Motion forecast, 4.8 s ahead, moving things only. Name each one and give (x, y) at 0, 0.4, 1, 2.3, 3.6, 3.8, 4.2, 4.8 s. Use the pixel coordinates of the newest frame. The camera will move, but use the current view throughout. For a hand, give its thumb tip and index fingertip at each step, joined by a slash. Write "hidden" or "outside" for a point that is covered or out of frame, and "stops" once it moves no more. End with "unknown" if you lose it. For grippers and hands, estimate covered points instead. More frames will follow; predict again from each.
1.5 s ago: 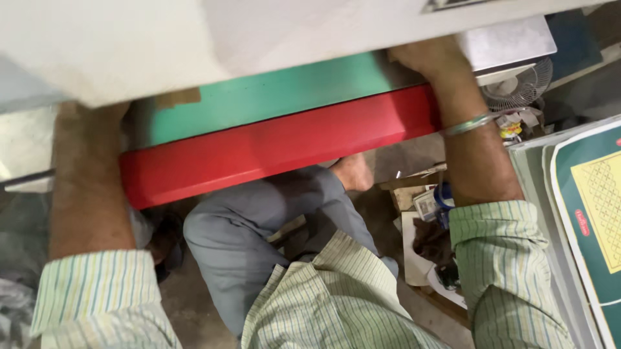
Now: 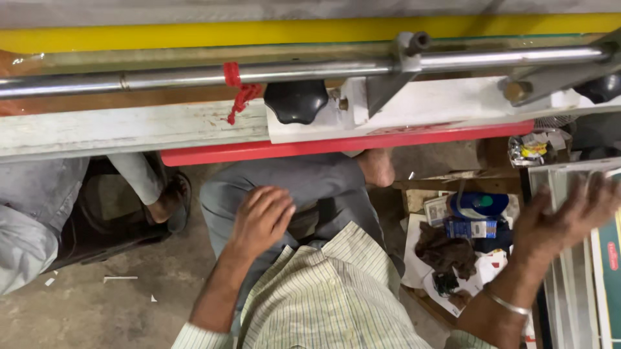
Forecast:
green and yellow printed sheet: (610, 262) outside hidden (620, 203) hidden hidden hidden hidden
left hand: (294, 204)/(288, 196) (305, 148)/(302, 143) (301, 145)/(299, 141) (304, 158)/(301, 150) outside (205, 6)/outside (214, 78)/(194, 62) (218, 112)/(211, 98)
right hand: (549, 190)/(581, 176) (588, 244)/(608, 241) unknown

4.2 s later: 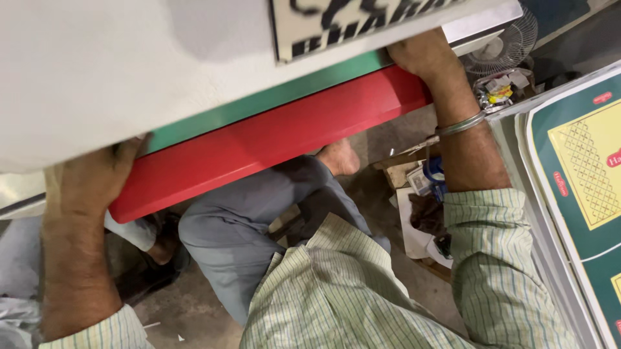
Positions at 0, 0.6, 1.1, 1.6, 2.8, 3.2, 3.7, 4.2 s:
green and yellow printed sheet: (587, 194) (587, 194) (587, 194) outside outside outside (554, 143) (430, 68)
left hand: (142, 128)/(121, 119) (156, 158)/(145, 146) (261, 184)/(259, 180) (254, 159)/(249, 149) (246, 166)/(245, 161) (254, 164)/(251, 156) (308, 198)/(310, 183) (323, 53)/(326, 34)
right hand: (382, 32)/(379, 19) (410, 41)/(412, 20) (517, 148)/(548, 133) (539, 173)/(559, 166) (527, 174)/(543, 164) (537, 181)/(548, 166) (505, 124)/(504, 109) (373, 65)/(364, 51)

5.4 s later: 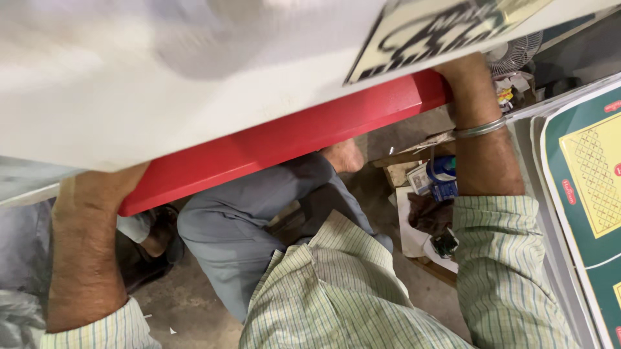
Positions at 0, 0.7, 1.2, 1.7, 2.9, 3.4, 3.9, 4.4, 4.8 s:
green and yellow printed sheet: (590, 204) (590, 204) (605, 207) hidden (588, 195) (557, 178) (471, 106) hidden hidden
left hand: (155, 123)/(141, 102) (260, 195)/(257, 189) (252, 170)/(251, 160) (252, 170)/(252, 162) (251, 169)/(250, 160) (298, 197)/(296, 184) (350, 79)/(357, 59) (122, 59)/(114, 38) (128, 108)/(121, 94)
right hand: (415, 27)/(418, 16) (529, 146)/(561, 125) (559, 176)/(561, 166) (590, 181)/(603, 173) (544, 169)/(557, 158) (530, 143)/(525, 128) (370, 83)/(368, 70) (414, 12)/(404, 2) (409, 29)/(402, 14)

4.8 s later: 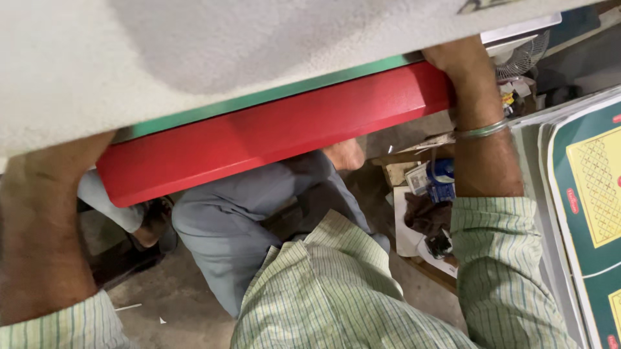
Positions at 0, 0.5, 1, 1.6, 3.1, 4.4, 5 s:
green and yellow printed sheet: (594, 213) (594, 213) (594, 213) (620, 222) (615, 217) (455, 107) (407, 65)
left hand: (117, 85)/(110, 69) (143, 111)/(131, 97) (220, 208)/(208, 198) (255, 150)/(250, 143) (249, 149)/(246, 140) (340, 63)/(339, 49) (284, 56)/(263, 14)
right hand: (423, 20)/(417, 3) (451, 18)/outside (480, 85)/(499, 60) (545, 188)/(566, 176) (546, 190)/(557, 177) (391, 79)/(393, 61) (427, 82)/(439, 52)

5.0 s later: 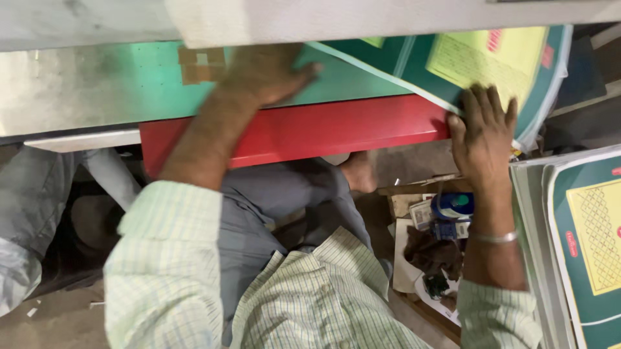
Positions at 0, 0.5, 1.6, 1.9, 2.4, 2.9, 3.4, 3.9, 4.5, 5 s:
green and yellow printed sheet: (592, 242) (592, 242) (592, 242) outside outside (618, 255) (601, 219) (595, 202) (552, 115) (436, 42)
left hand: (322, 70)/(309, 32) (196, 64)/(170, 30) (272, 213)/(269, 201) (267, 162)/(265, 157) (268, 163)/(266, 156) (275, 163)/(274, 155) (276, 160)/(274, 152) (281, 167)/(279, 159) (419, 106)/(440, 84) (204, 5)/outside
right hand: (450, 111)/(463, 88) (415, 34)/(419, 17) (488, 199)/(519, 187) (539, 235)/(581, 231) (575, 251)/(575, 244) (570, 245)/(573, 238) (559, 243)/(569, 229) (573, 236)/(578, 230) (442, 93)/(449, 64) (449, 55)/(455, 44)

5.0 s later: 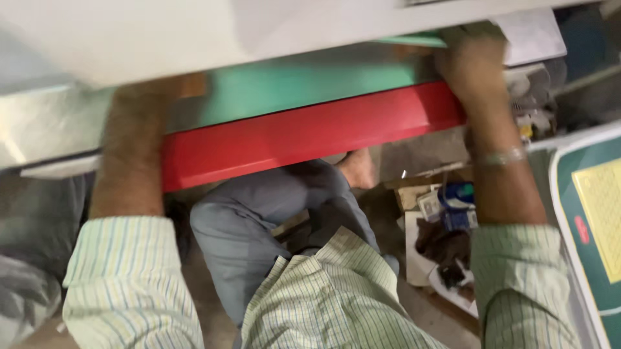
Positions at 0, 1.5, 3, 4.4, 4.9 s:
green and yellow printed sheet: (594, 233) (594, 233) outside outside (513, 110)
left hand: (188, 30)/outside (208, 144)/(189, 108) (269, 170)/(268, 159) (339, 205)/(343, 185) (366, 92)/(365, 88)
right hand: (437, 49)/(441, 37) (474, 59)/(476, 52) (560, 224)/(571, 218) (595, 168)/(586, 155) (431, 138)/(429, 125)

